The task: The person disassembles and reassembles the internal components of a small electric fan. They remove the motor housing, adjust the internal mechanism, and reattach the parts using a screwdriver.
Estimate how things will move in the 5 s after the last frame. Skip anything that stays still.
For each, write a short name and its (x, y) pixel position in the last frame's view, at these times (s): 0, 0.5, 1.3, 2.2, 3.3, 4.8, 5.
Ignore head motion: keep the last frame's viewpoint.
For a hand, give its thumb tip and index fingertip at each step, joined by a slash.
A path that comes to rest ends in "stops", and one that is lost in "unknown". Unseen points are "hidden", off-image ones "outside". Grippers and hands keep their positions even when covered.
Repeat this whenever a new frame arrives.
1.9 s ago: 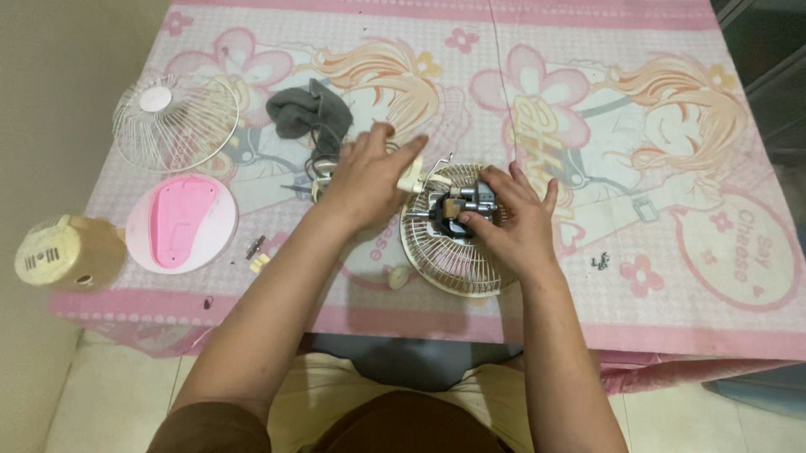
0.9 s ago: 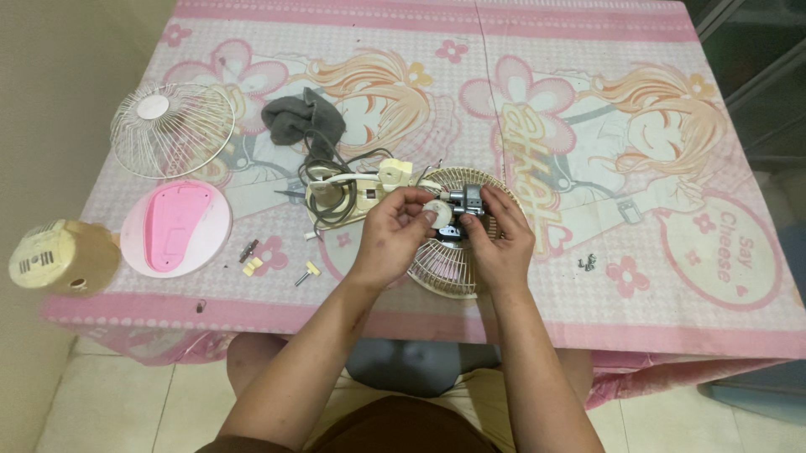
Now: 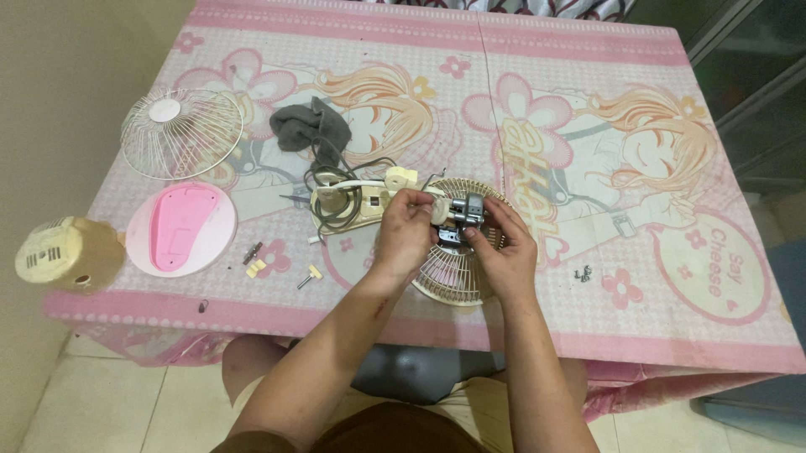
cream fan body with motor and rear wire guard: (457, 235) (460, 236) (430, 203) (428, 200) (439, 204) (417, 215) (414, 214)
small white plastic gear: (441, 210) (445, 209) (442, 216) (436, 230) (449, 243) (444, 240) (442, 238)
left hand: (428, 206)/(431, 200) (436, 205)/(438, 201) (463, 253)/(440, 207) (435, 273)/(431, 223) (426, 251)/(398, 166) (397, 198)/(426, 151) (392, 199)/(413, 156)
right hand: (467, 231)/(484, 200) (463, 234)/(477, 189) (440, 237)/(480, 211) (463, 274)/(474, 239) (466, 252)/(469, 235) (466, 234)/(463, 221) (464, 230)/(461, 219)

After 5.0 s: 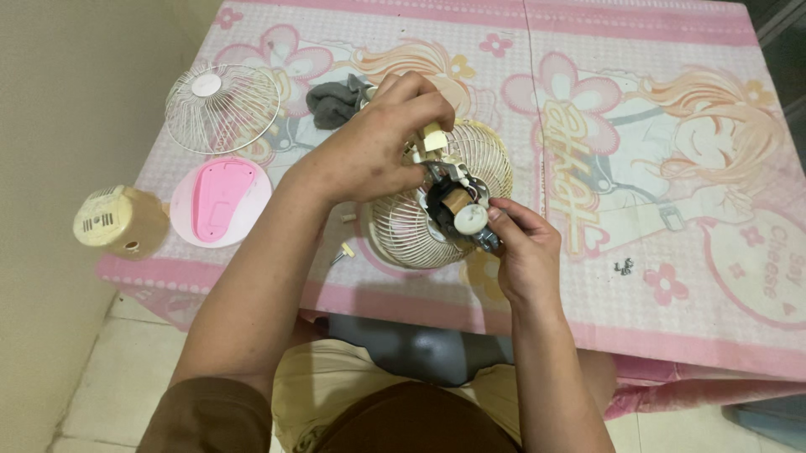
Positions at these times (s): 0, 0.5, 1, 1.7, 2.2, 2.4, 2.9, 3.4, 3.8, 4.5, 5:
cream fan body with motor and rear wire guard: (443, 194) (442, 193) (449, 192) (452, 189) (455, 188) (451, 185) (446, 191) (449, 199) (450, 203) (455, 187) (455, 180)
small white plastic gear: (471, 220) (470, 220) (481, 216) (484, 220) (485, 217) (482, 208) (484, 215) (498, 223) (493, 226) (492, 223) (484, 218)
left hand: (422, 176)/(446, 130) (419, 156)/(448, 129) (419, 160)/(440, 140) (438, 149)/(460, 131) (446, 145)/(457, 114) (441, 138)/(447, 97) (425, 151)/(437, 132) (443, 177)/(460, 149) (444, 195)/(455, 170) (476, 210)/(496, 190) (503, 236)/(468, 219)
right hand: (495, 213)/(492, 202) (495, 212)/(491, 202) (506, 211)/(501, 202) (508, 215)/(505, 204) (513, 212)/(507, 201) (487, 234)/(509, 193) (464, 233)/(498, 197) (458, 235)/(507, 206) (455, 238)/(505, 206) (459, 231)/(507, 201) (453, 232)/(508, 205)

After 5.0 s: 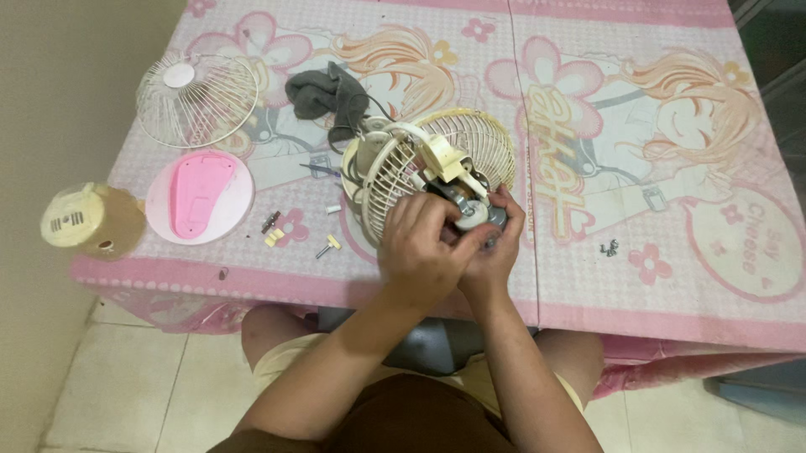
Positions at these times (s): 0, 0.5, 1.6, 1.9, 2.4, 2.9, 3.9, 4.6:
small white plastic gear: (472, 215) (459, 222) (463, 225) (459, 225) (457, 227) (464, 231) stops
left hand: (492, 232)/(457, 217) (466, 238)/(454, 224) (464, 246)/(459, 221) (463, 248)/(456, 220) (453, 244)/(450, 222) (453, 253)/(453, 226) (461, 250)/(454, 233) (467, 254)/(453, 237)
right hand: (440, 228)/(495, 199) (459, 232)/(488, 202) (457, 242)/(488, 211) (452, 242)/(484, 213) (450, 241)/(482, 214) (457, 258)/(491, 219) (485, 239)/(493, 212) (492, 246)/(491, 211)

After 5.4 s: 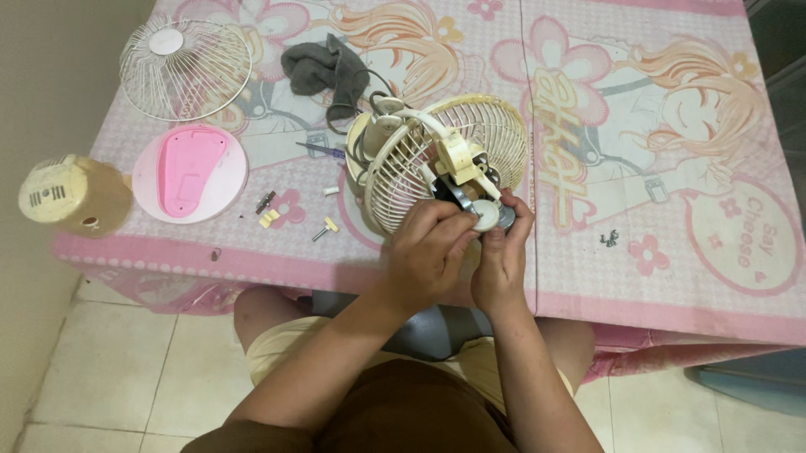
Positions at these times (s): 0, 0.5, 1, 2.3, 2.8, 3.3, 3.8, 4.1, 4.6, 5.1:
cream fan body with motor and rear wire guard: (448, 166) (451, 164) (447, 165) (441, 167) (451, 165) (455, 163) (439, 145) (428, 152) (427, 162) (429, 163)
small white plastic gear: (484, 215) (482, 212) (475, 211) (486, 203) (491, 204) (495, 201) (467, 158) (446, 129) (437, 125) (435, 115)
left hand: (469, 233)/(470, 217) (462, 233)/(471, 216) (461, 225)/(462, 220) (464, 226)/(468, 216) (463, 223)/(470, 210) (472, 224)/(470, 205) (449, 180)/(445, 163) (431, 148)/(427, 132) (430, 142)/(419, 125) (426, 144)/(417, 126)
right hand: (499, 227)/(504, 197) (490, 224)/(503, 196) (482, 224)/(500, 194) (495, 206)/(505, 189) (495, 207)/(511, 194) (497, 204)/(517, 203) (471, 165)/(490, 170) (453, 128)/(467, 145) (456, 127)/(464, 123) (489, 127)/(470, 124)

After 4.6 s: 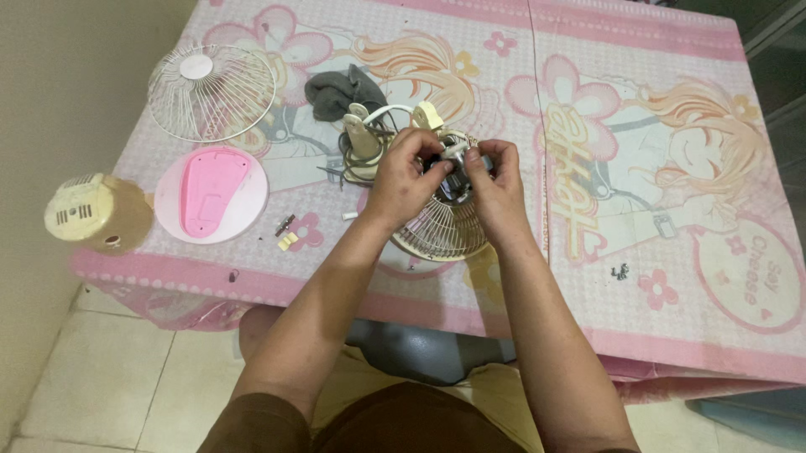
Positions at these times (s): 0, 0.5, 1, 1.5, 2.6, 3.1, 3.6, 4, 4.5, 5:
cream fan body with motor and rear wire guard: (443, 184) (446, 185) (440, 181) (438, 178) (478, 189) (482, 197) stops
small white plastic gear: (455, 150) (452, 140) (460, 138) (456, 137) (506, 227) (511, 243) (521, 245) (512, 245) stops
left hand: (448, 166)/(438, 149) (444, 167)/(436, 150) (420, 266)/(418, 259) (406, 254)/(400, 256) (489, 220)/(500, 207) (490, 241)/(504, 229) (497, 257)/(509, 248) (492, 246)/(505, 237) (481, 253)/(505, 247) (486, 256)/(508, 249)
right hand: (473, 152)/(479, 147) (505, 153)/(485, 149) (474, 145)/(492, 132) (456, 158)/(465, 147) (495, 242)/(530, 222) (497, 255)/(523, 228) (508, 257)/(532, 224) (498, 258)/(522, 224) stops

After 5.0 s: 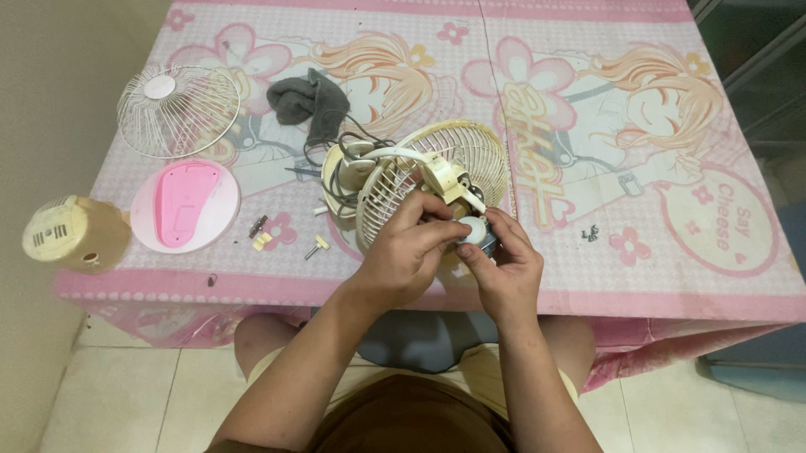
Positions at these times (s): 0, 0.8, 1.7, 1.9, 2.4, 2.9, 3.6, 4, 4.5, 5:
left hand: (446, 241)/(464, 232) (454, 239)/(465, 231) (451, 239)/(459, 230) (448, 237)/(458, 228) (443, 235)/(455, 227) (453, 237)/(459, 227) (459, 227)/(457, 209) (459, 223)/(449, 213) (452, 224)/(456, 215) (444, 232)/(456, 223)

